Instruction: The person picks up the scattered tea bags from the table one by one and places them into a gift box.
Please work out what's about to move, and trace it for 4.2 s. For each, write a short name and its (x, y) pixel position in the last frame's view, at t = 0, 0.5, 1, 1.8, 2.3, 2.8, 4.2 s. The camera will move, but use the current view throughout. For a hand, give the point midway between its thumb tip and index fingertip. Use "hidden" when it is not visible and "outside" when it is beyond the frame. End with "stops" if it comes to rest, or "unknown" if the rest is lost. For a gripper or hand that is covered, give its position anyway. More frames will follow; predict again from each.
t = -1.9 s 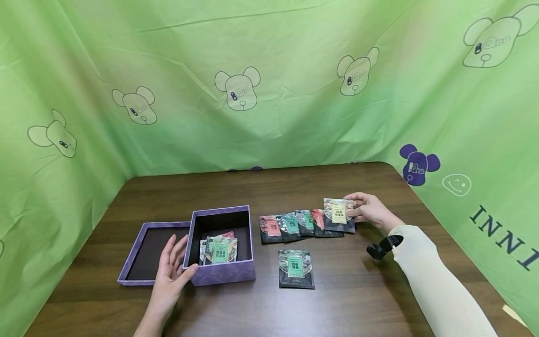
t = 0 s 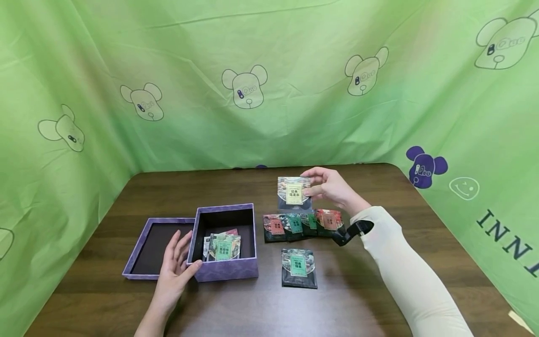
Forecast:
yellow-label tea bag: (294, 194) (265, 199) (233, 215) (223, 253) stops
right hand: (317, 186) (288, 189) (257, 204) (241, 226) (271, 207) (320, 206) (347, 217)

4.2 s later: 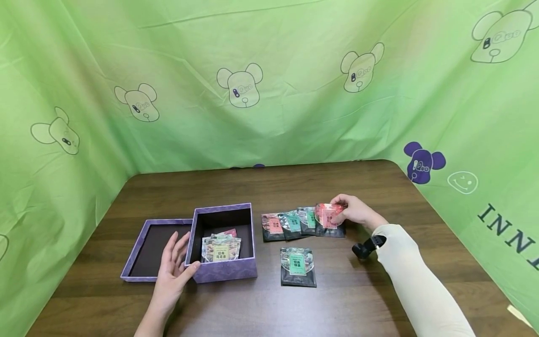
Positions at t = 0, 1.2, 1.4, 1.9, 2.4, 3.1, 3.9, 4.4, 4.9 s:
red tea bag: (329, 219) (328, 210) (321, 207) (304, 201) (285, 199) (248, 205) (218, 232) (225, 250) (225, 250)
right hand: (346, 214) (346, 201) (342, 198) (326, 192) (307, 190) (270, 195) (239, 217) (238, 226) (259, 208)

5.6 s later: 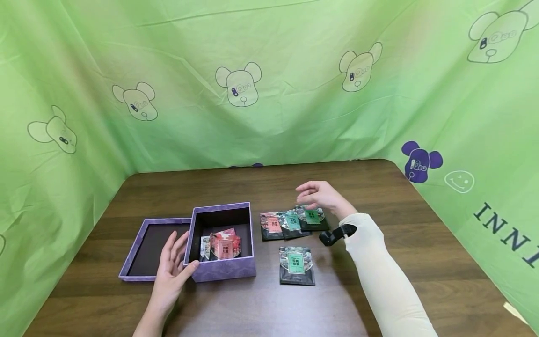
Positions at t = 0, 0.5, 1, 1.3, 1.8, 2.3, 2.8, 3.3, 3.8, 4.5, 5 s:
green-label tea bag: (311, 217) (311, 217) (310, 217) (312, 215) (314, 214) (314, 212) (307, 203) (291, 196) (266, 199) (226, 218) (216, 237)
right hand: (312, 196) (329, 205) (328, 213) (330, 212) (334, 207) (334, 205) (327, 196) (313, 188) (287, 190) (247, 205) (237, 221)

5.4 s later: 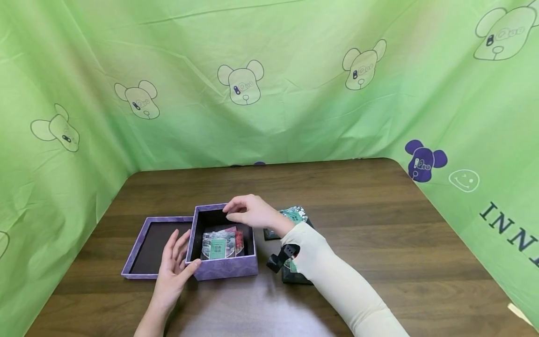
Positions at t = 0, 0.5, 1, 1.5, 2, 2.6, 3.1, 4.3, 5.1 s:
teal-label floral tea bag: (296, 216) (296, 216) (296, 216) (296, 216) (295, 220) (298, 219) (300, 222) (298, 205) (255, 203)
right hand: (241, 214) (268, 195) (299, 196) (311, 205) (310, 214) (313, 212) (318, 210) (317, 198) (275, 194)

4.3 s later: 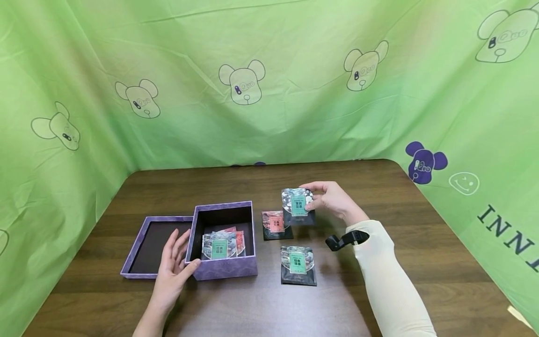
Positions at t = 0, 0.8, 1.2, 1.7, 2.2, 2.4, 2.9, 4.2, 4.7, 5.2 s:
teal-label floral tea bag: (298, 206) (256, 204) (230, 222) (216, 245) (220, 249) stops
pink-label tea bag: (275, 225) (275, 225) (275, 225) (275, 225) (275, 225) (275, 225) (275, 225) (276, 221) (277, 219) (277, 210)
right hand: (317, 199) (275, 194) (250, 208) (238, 222) (256, 203) (269, 197) (292, 201) (296, 214) (298, 211) (299, 202)

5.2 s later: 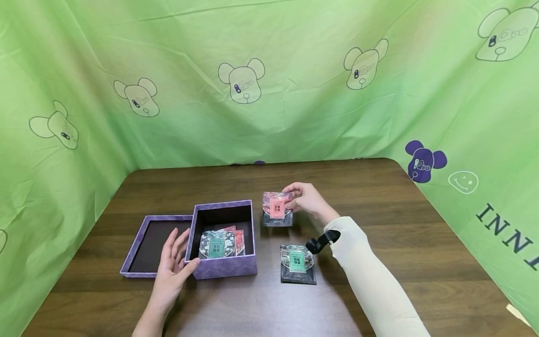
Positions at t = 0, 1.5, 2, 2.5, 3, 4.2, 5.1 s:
pink-label tea bag: (277, 209) (222, 230) (213, 242) stops
green-label tea bag: (297, 264) (297, 264) (297, 264) (297, 264) (297, 264) (296, 262) (297, 248)
right hand: (299, 201) (244, 216) (242, 214) (269, 201) (300, 224) (317, 255) (316, 237)

